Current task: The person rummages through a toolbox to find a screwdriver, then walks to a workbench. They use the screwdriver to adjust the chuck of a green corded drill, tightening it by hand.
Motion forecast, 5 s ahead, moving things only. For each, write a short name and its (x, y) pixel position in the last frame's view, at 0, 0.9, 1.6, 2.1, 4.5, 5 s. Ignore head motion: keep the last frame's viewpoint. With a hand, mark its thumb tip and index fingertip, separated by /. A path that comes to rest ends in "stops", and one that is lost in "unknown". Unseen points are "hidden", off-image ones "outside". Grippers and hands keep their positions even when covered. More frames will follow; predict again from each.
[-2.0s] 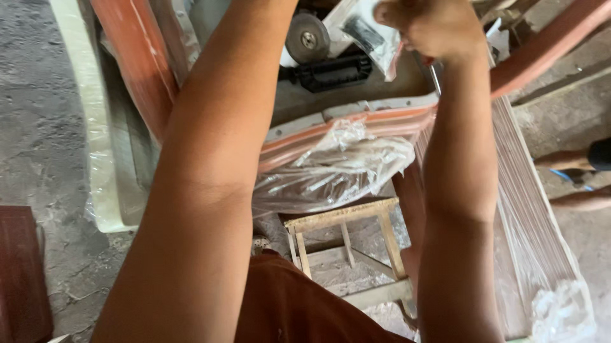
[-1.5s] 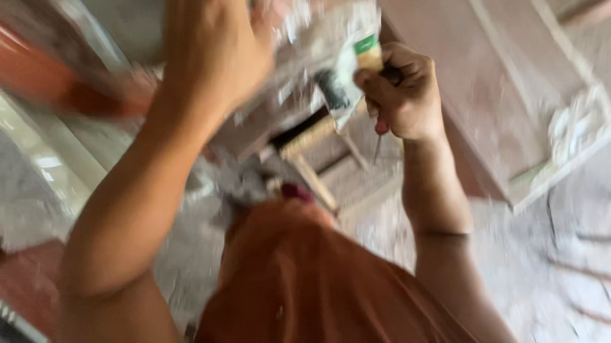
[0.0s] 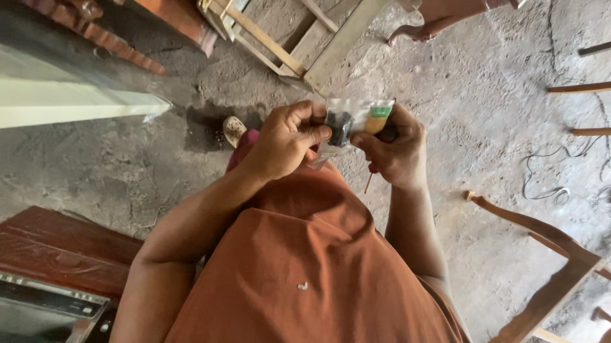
right hand: (353, 134)/(364, 122) (360, 130)/(370, 117) (358, 133)/(370, 122) (361, 132)/(371, 118) (348, 85)/(353, 76) (340, 75)/(348, 64)

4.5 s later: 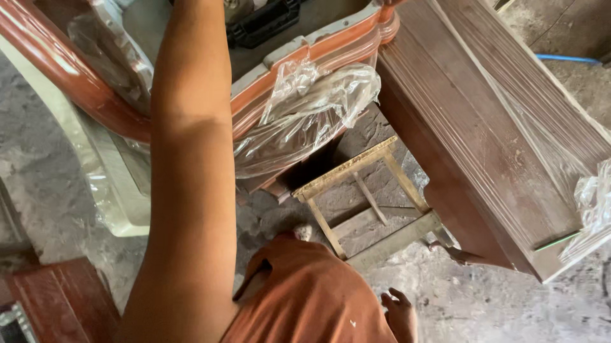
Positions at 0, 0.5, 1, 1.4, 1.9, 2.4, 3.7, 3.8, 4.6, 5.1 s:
stack of white round discs: hidden hidden (200, 11) (200, 11) (200, 11) (213, 24) (232, 17) (232, 16) (235, 15) outside
right hand: (377, 285)/(384, 277) (374, 271)/(384, 263) (376, 248)/(382, 239) (391, 203)/(394, 186) (363, 111)/(368, 96) (219, 23)/outside (249, 26)/(233, 1) (250, 26)/(233, 1) (251, 8)/outside outside

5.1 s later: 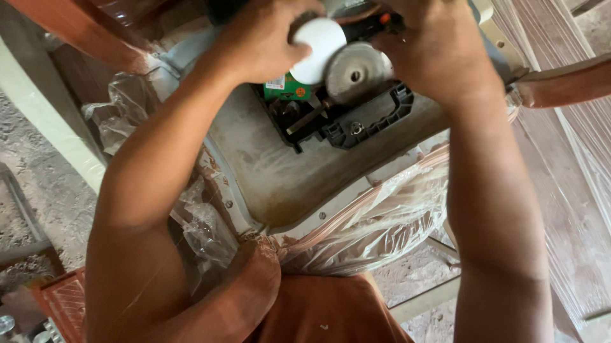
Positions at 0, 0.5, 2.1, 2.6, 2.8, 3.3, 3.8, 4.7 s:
stack of white round discs: (318, 50) hidden (342, 83) (326, 90) (326, 90) (326, 90) (326, 90) (314, 80)
dark grinding disc: (356, 75) (360, 69) (360, 69) (360, 69) (360, 69) (360, 69) (358, 67) (293, 6)
red and white Fischer packet: (317, 13) (306, 23) (306, 23) (304, 11) (303, 5) outside stops
left hand: (310, 48)/(320, 8) (339, 143)/(337, 98) (333, 71)/(351, 41) unknown
right hand: (374, 46)/(379, 14) (394, 120)/(396, 88) (397, 70)/(391, 62) (373, 96)/(364, 74) (375, 98)/(369, 72) (375, 98)/(373, 75) (375, 100)/(373, 77) (391, 92)/(396, 70)

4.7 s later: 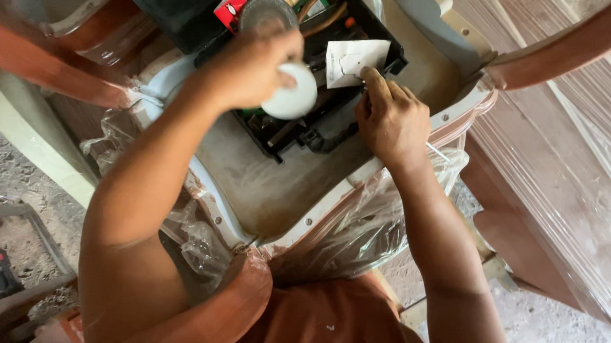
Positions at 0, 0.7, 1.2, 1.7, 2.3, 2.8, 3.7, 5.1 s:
stack of white round discs: (289, 91) (285, 53) (282, 25) (282, 25) (282, 25) (282, 18) (284, 23) (289, 26)
white paper card: (355, 63) (323, 91) (304, 107) (306, 124) stops
right hand: (366, 93)/(366, 71) (385, 85)/(384, 66) (388, 82)/(389, 66) (383, 87)/(385, 67) (379, 90)/(379, 71) stops

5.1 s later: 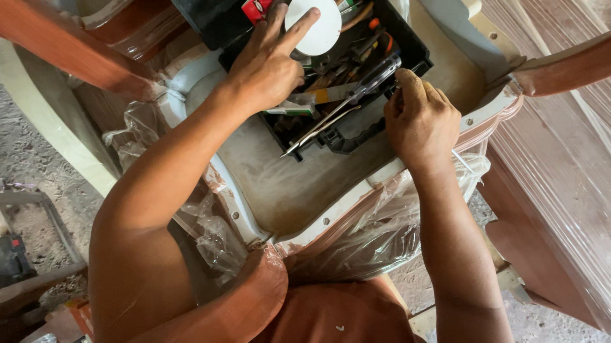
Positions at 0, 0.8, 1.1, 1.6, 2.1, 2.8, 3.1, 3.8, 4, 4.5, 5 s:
stack of white round discs: (313, 25) (315, 25) (315, 25) (315, 25) (315, 25) (315, 25) (312, 21) (337, 76) stops
dark grinding disc: (283, 27) (283, 27) (283, 27) (283, 27) (283, 27) (283, 27) (280, 30) (296, 45) (302, 66) (321, 85) (321, 106)
red and white Fischer packet: (258, 9) (258, 9) (258, 9) (258, 9) (258, 9) (258, 9) (258, 9) (258, 9) (258, 9) (290, 16) (342, 85)
small packet with green card header: (292, 109) (292, 109) (301, 108) (274, 63) (278, 65) (273, 58) (273, 75) (281, 98) (273, 94) stops
long screwdriver with clear handle: (351, 99) (351, 99) (351, 99) (351, 99) (351, 99) (355, 105) (318, 124) (318, 124) (318, 124) hidden hidden
left hand: (300, 83)/(294, 76) (263, 63)/(269, 52) (301, 145)/(289, 101) (270, 74)/(258, 68) (273, 74)/(266, 68) (276, 72)/(268, 64) (265, 58)/(258, 53) (303, 115)/(303, 96) (296, 98)/(288, 71) (308, 119)/(309, 103) (312, 127)/(325, 86)
right hand: (398, 94)/(399, 73) (401, 93)/(402, 78) (403, 97)/(401, 79) (397, 101)/(392, 91) (395, 47)/(386, 47) (353, 92)/(341, 88) (329, 33)/outside (316, 45)/outside (338, 53)/(325, 39) (321, 12)/outside (372, 71)/(361, 71)

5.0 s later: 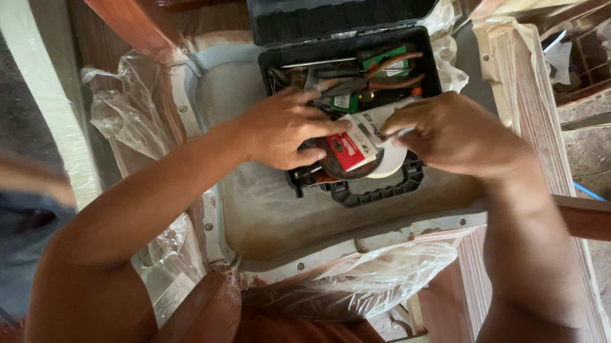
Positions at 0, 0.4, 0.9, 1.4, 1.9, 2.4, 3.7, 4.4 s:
red and white Fischer packet: (367, 136) (365, 141) (381, 153) (379, 160) (391, 167) (403, 171) (409, 171) (408, 157)
pliers with orange handles: (368, 80) (365, 74) (399, 94) (407, 80) (412, 80) (409, 81) (411, 82) hidden
small packet with green card header: (339, 101) (339, 101) (339, 101) (338, 105) (349, 113) (359, 132) stops
left hand: (316, 156)/(345, 124) (320, 163)/(346, 132) (303, 122)/(321, 88) (295, 149)/(327, 149) (301, 157)/(330, 157) (272, 59)/(285, 56) (339, 117)/(333, 115) (341, 105)/(346, 101)
right hand: (396, 133)/(386, 127) (361, 93)/(343, 66) (369, 116)/(362, 101) (370, 125)/(341, 72) (381, 125)/(350, 100) (388, 132)/(366, 118) (392, 134)/(371, 118) (383, 97)/(377, 55)

